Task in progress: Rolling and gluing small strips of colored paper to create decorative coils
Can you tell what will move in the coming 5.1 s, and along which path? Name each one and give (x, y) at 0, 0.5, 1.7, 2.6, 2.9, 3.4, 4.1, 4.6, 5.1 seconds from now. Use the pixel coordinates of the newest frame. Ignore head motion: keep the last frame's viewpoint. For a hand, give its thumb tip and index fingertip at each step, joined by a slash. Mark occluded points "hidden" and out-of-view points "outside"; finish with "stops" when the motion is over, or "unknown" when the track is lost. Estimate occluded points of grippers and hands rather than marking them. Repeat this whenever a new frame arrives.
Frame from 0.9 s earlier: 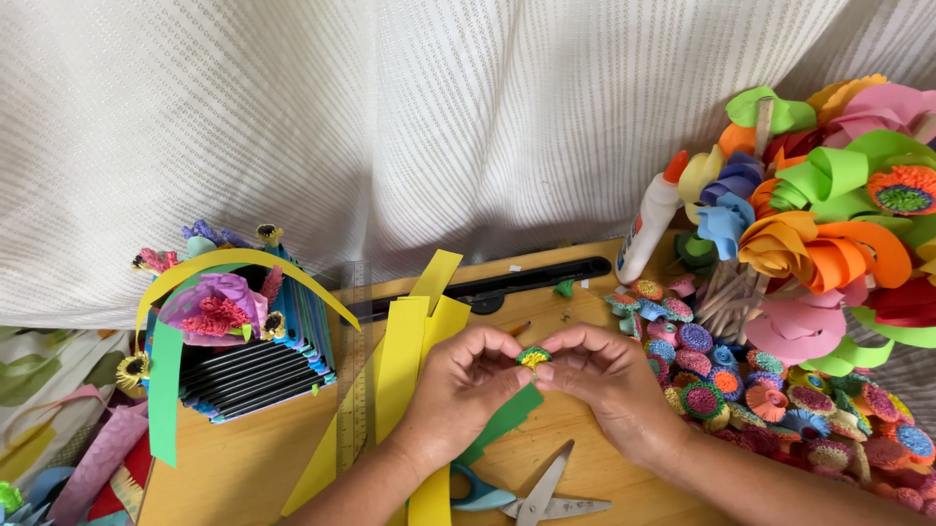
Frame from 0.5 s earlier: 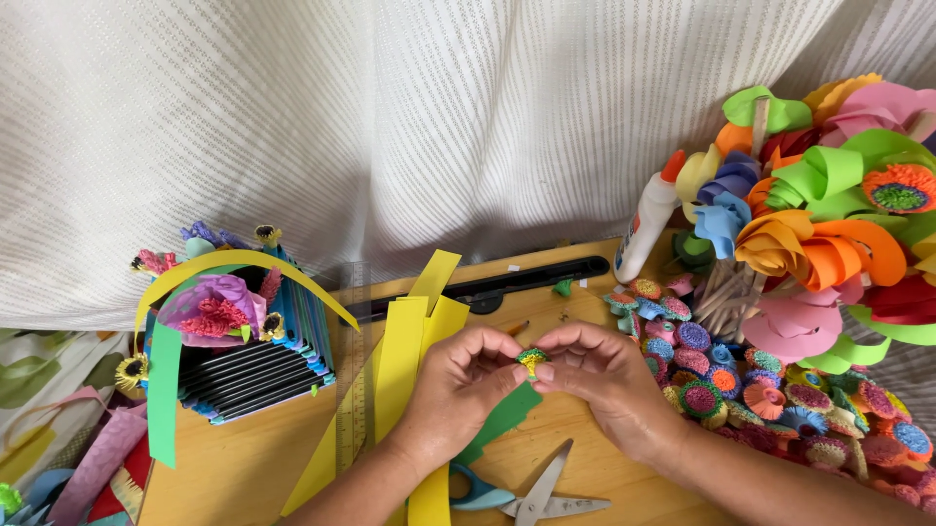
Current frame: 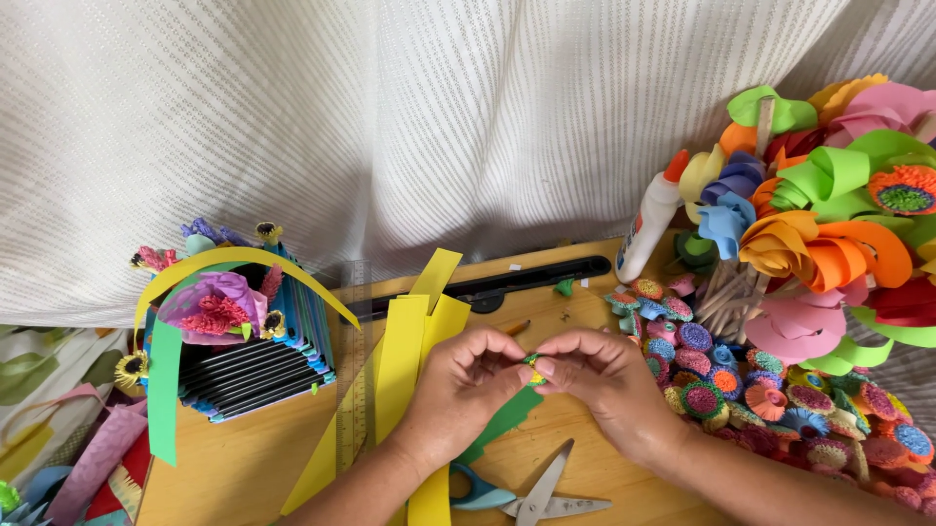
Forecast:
yellow and green fringed paper coil: (534, 367) (535, 371) (536, 367) (594, 316) stops
left hand: (534, 371)/(526, 363) (543, 386)/(527, 372) (525, 368)/(533, 361) (585, 307)/(581, 320) (558, 280)/(563, 270) (547, 296)/(573, 290) (560, 283)/(551, 292) (542, 299)/(562, 294) (532, 298)/(539, 287)
right hand: (540, 367)/(536, 358) (535, 372)/(533, 361) (521, 398)/(532, 378) (510, 490)/(536, 488) stops

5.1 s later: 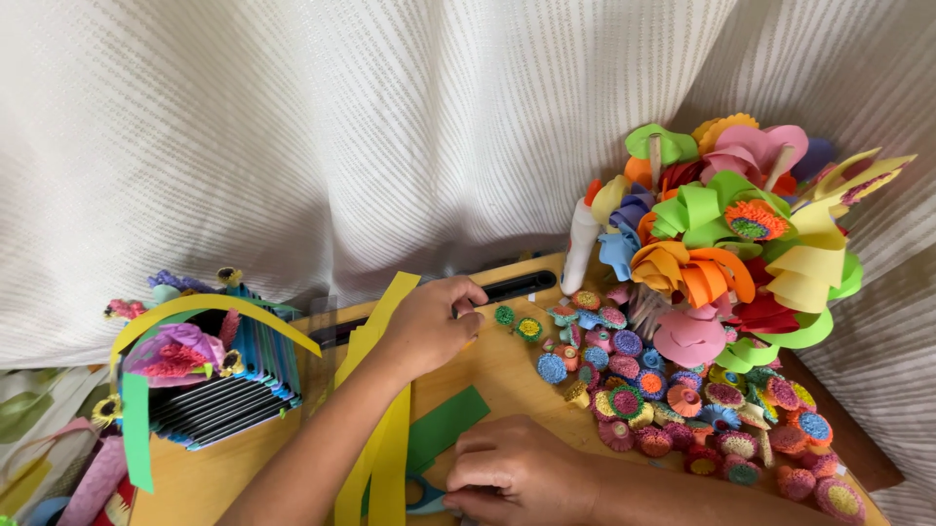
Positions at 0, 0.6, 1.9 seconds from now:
left hand: (475, 318)/(483, 307) (374, 431)/(374, 399) (414, 508)/(388, 411)
right hand: (440, 498)/(461, 494) (441, 483)/(435, 480) (430, 515)/(420, 472)

